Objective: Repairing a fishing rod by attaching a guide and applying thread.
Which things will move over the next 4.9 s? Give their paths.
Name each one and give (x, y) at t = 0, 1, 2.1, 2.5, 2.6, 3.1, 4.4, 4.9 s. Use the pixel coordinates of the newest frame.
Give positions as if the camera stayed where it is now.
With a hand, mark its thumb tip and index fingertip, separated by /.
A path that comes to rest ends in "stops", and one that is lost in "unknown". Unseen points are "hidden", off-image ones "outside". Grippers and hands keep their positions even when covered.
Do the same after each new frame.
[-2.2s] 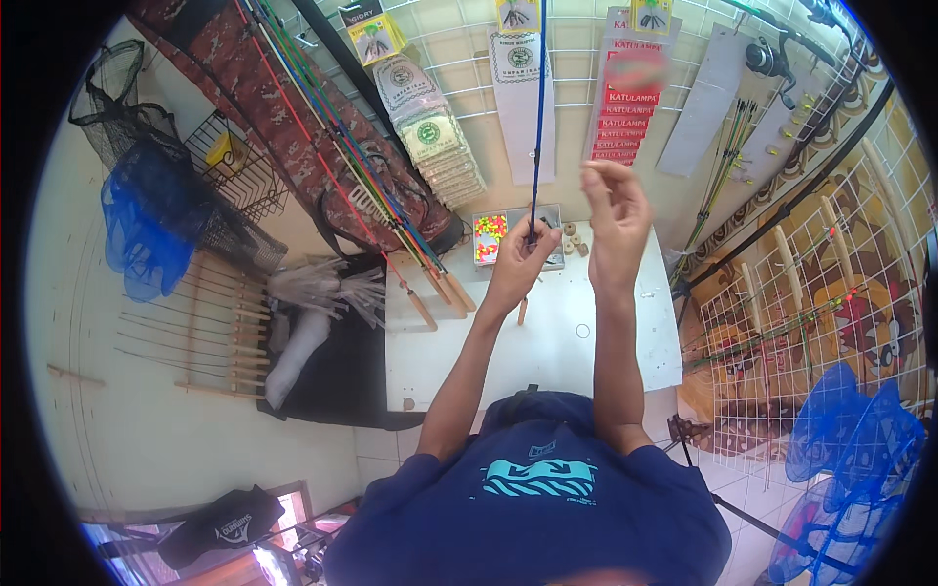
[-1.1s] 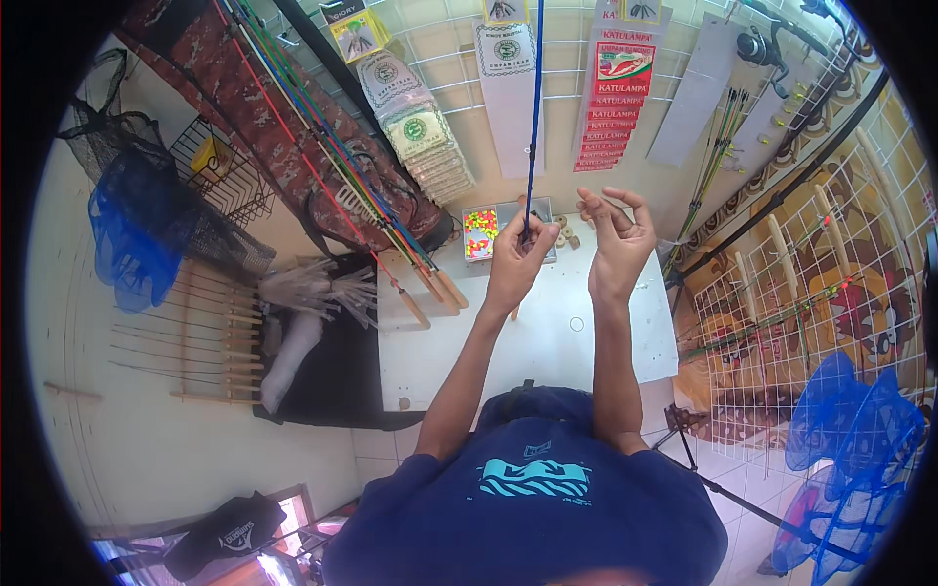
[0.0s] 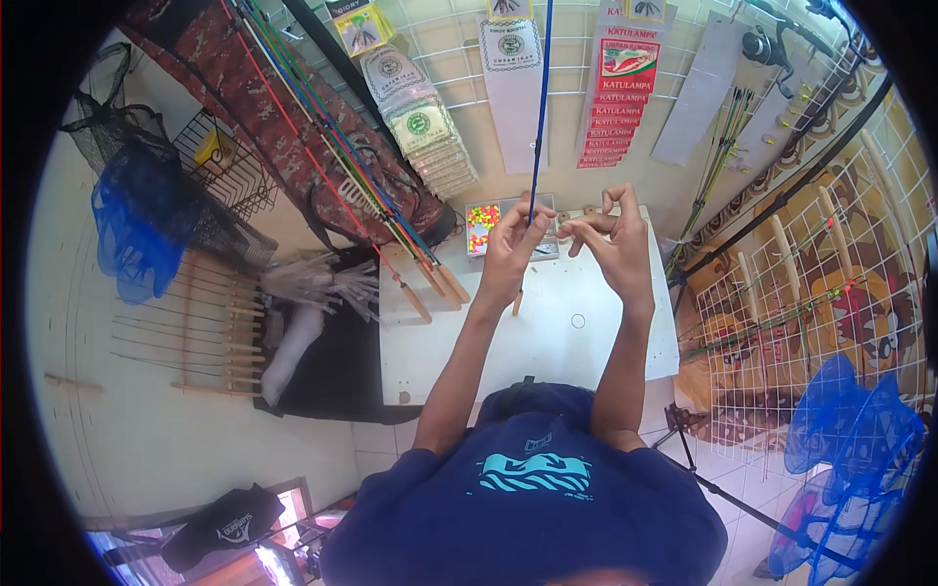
blue fishing rod with wooden handle: (538, 144) (564, 166) (549, 151) (547, 147) (541, 147) (555, 149) (569, 149) (579, 141)
left hand: (545, 219)/(551, 214) (566, 241)/(566, 243) (549, 218)/(553, 222) (547, 216)/(553, 215) (538, 214)/(549, 214) (543, 217)/(555, 216) (551, 220)/(561, 219) (555, 221)/(565, 220)
right hand: (575, 216)/(606, 210) (559, 249)/(567, 222) (557, 228)/(556, 227) (562, 223)/(560, 221) (567, 218)/(566, 215) (580, 197)/(583, 191) (583, 166)/(584, 156) (583, 165)/(587, 148)

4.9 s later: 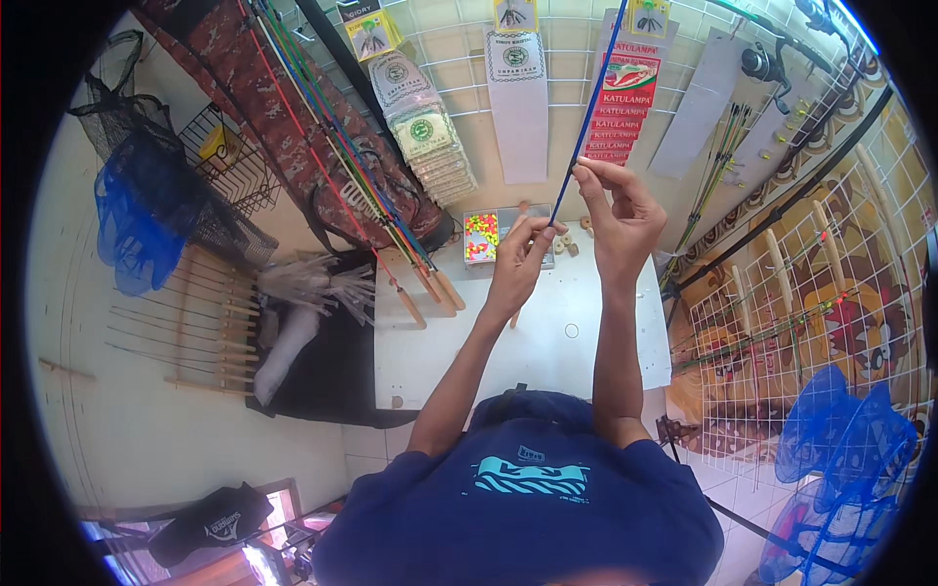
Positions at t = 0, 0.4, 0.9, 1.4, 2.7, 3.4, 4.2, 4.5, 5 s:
blue fishing rod with wooden handle: (576, 152) (574, 147) (571, 144) (587, 157) (580, 219) (587, 221) (621, 203) stops
left hand: (550, 230)/(560, 230) (551, 231)/(560, 230) (549, 229)/(557, 226) (547, 232)/(556, 228) (447, 306)/(456, 301) (454, 285)/(472, 283) (614, 218)/(612, 196) (615, 213)/(608, 182) (615, 217)/(609, 188)
right hand: (579, 176)/(584, 160) (576, 175)/(582, 162) (570, 169)/(575, 159) (595, 162)/(595, 162) (624, 210)/(620, 206) unknown

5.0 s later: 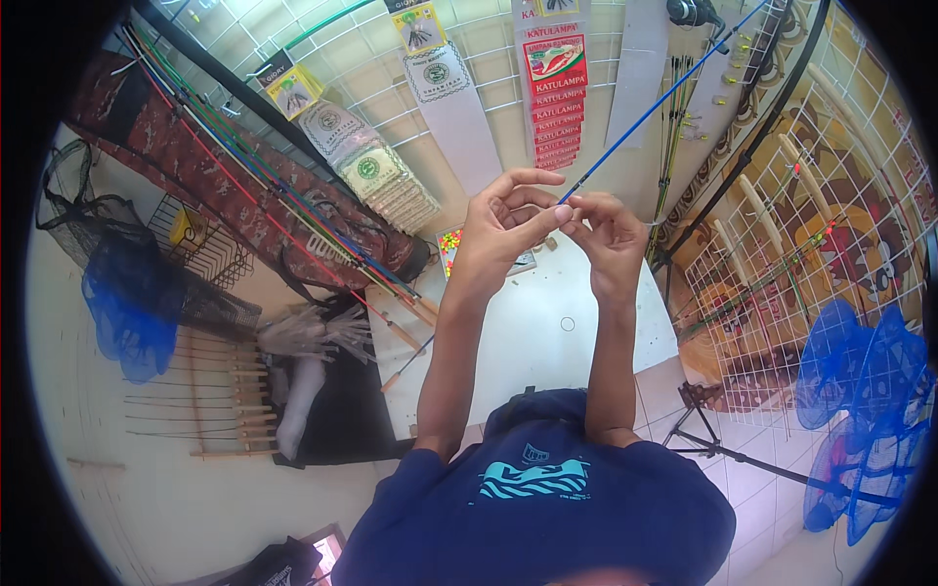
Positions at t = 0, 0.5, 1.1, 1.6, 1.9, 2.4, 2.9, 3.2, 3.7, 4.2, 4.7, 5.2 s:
blue fishing rod with wooden handle: (569, 193) (567, 193) (573, 194) (576, 192) (577, 194) (586, 192) (592, 209) (597, 209) (604, 209) (609, 212) (592, 247) (543, 281)
left hand: (566, 210)/(556, 181) (573, 217)/(564, 185) (582, 217)/(567, 173) (581, 214)/(560, 172) (583, 212)/(572, 180) (577, 207)/(577, 192) (584, 227)/(585, 204) unknown
right hand: (563, 224)/(572, 200) (576, 227)/(581, 194) (591, 213)/(606, 183) (581, 217)/(584, 201) (599, 207)/(594, 200) (596, 209)/(617, 202) (605, 217)/(642, 211) (608, 218)/(646, 211) (609, 216)/(620, 199) (649, 202)/(647, 201) (690, 179)/(690, 183) (691, 181)/(690, 185)

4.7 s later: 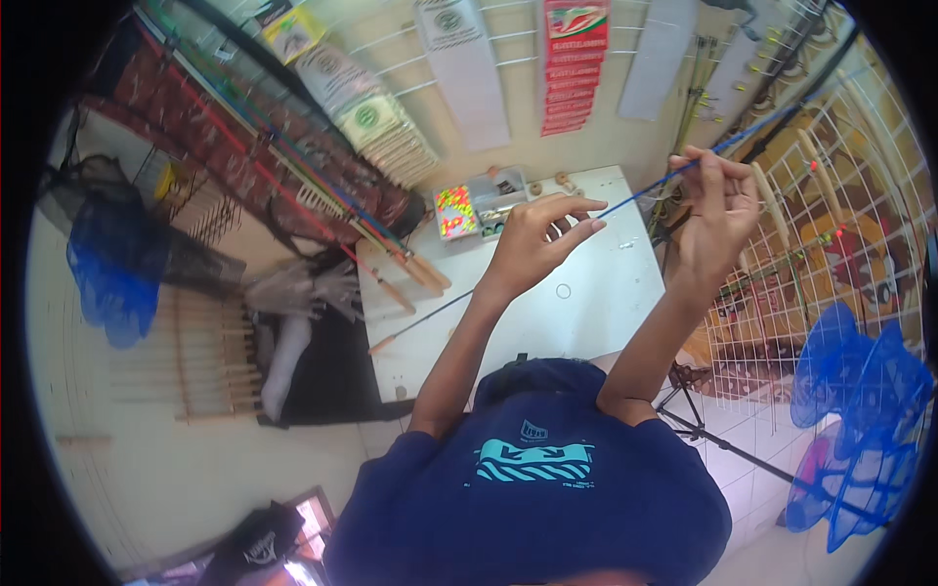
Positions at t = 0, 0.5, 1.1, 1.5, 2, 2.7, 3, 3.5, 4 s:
blue fishing rod with wooden handle: (604, 214) (549, 244) (503, 243) (499, 251) (539, 242) (563, 237) stops
left hand: (599, 231)/(599, 208) (502, 277)/(505, 274) (396, 311)/(394, 291) (385, 267)/(385, 263) (578, 224)/(577, 216) (580, 234)/(578, 227) stops
right hand: (715, 158)/(714, 162) (714, 160)/(713, 165) (578, 206)/(578, 211) (536, 233)/(539, 238) (544, 245)/(547, 244) (619, 218)/(645, 216) (631, 217)/(655, 223) (634, 217)/(651, 226) (628, 214)/(646, 222)

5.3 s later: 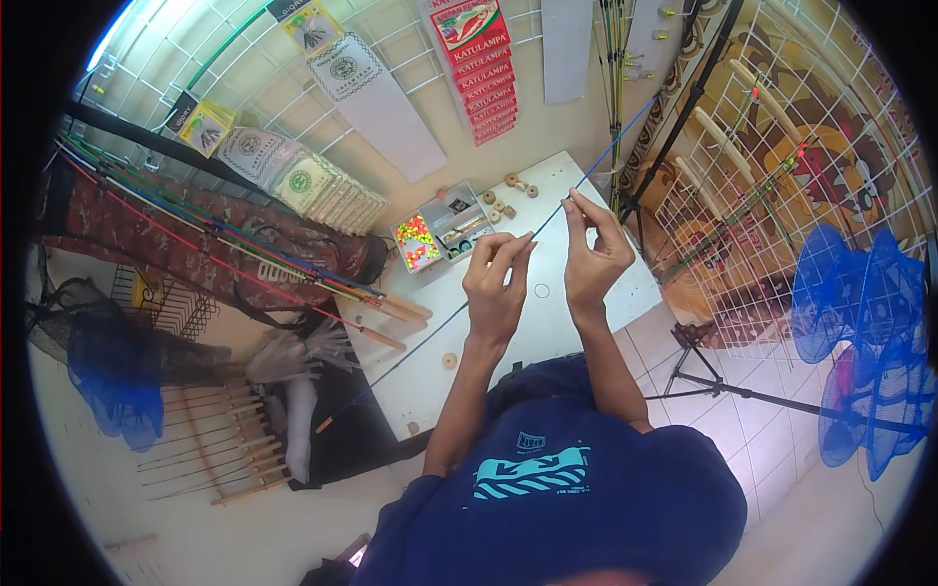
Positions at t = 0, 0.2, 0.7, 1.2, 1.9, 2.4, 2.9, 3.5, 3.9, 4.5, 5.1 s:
blue fishing rod with wooden handle: (513, 252) (514, 251) (514, 253) (509, 252) (514, 252) (515, 256) (517, 261) (517, 264) (515, 260) (512, 255) (504, 278)
right hand: (568, 207)/(575, 192) (568, 207)/(573, 192) (571, 207)/(573, 202) (632, 165)/(630, 163) (668, 134)/(684, 135) (664, 132)/(681, 125) (671, 130)/(672, 120) (672, 131)/(677, 122) (673, 133)/(674, 122) (678, 136)/(674, 130) (652, 205)/(660, 189)

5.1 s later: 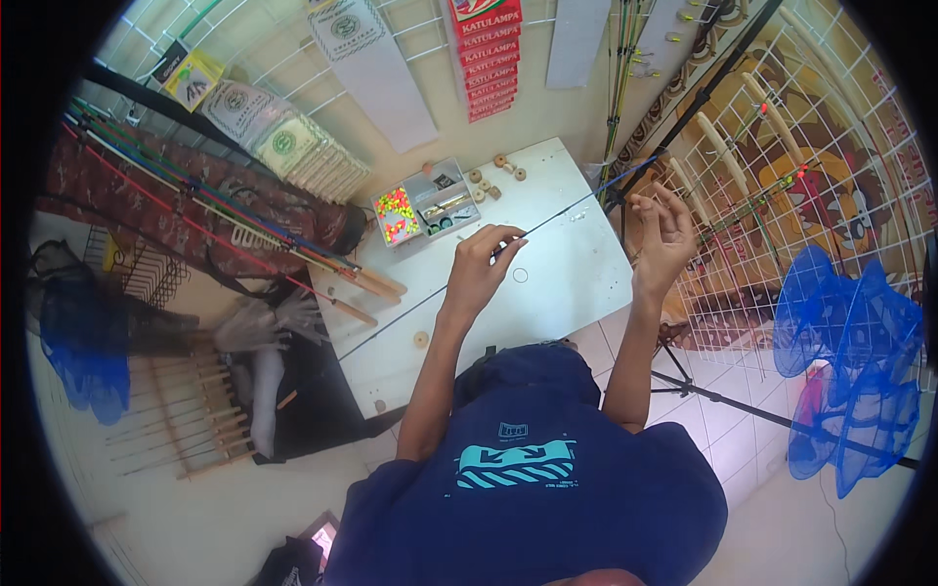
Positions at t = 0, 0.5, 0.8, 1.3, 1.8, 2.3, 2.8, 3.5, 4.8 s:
blue fishing rod with wooden handle: (487, 259) (447, 308) (425, 319) (416, 317) (414, 314) (413, 324) (444, 306) stops
left hand: (523, 245)/(520, 237) (534, 275)/(535, 259) (472, 308)/(469, 298) (422, 322)/(422, 314) (420, 321)/(420, 309) (413, 330)/(413, 323) (453, 294)/(452, 283) (536, 273)/(536, 275) (415, 230)/(412, 227)
right hand: (646, 202)/(656, 187) (621, 216)/(619, 211) (628, 214)/(624, 211) (601, 212)/(598, 210) (589, 225)/(586, 223) (556, 240)/(561, 236) (547, 256)/(546, 248) (542, 275)/(550, 269) (560, 249)/(561, 247)

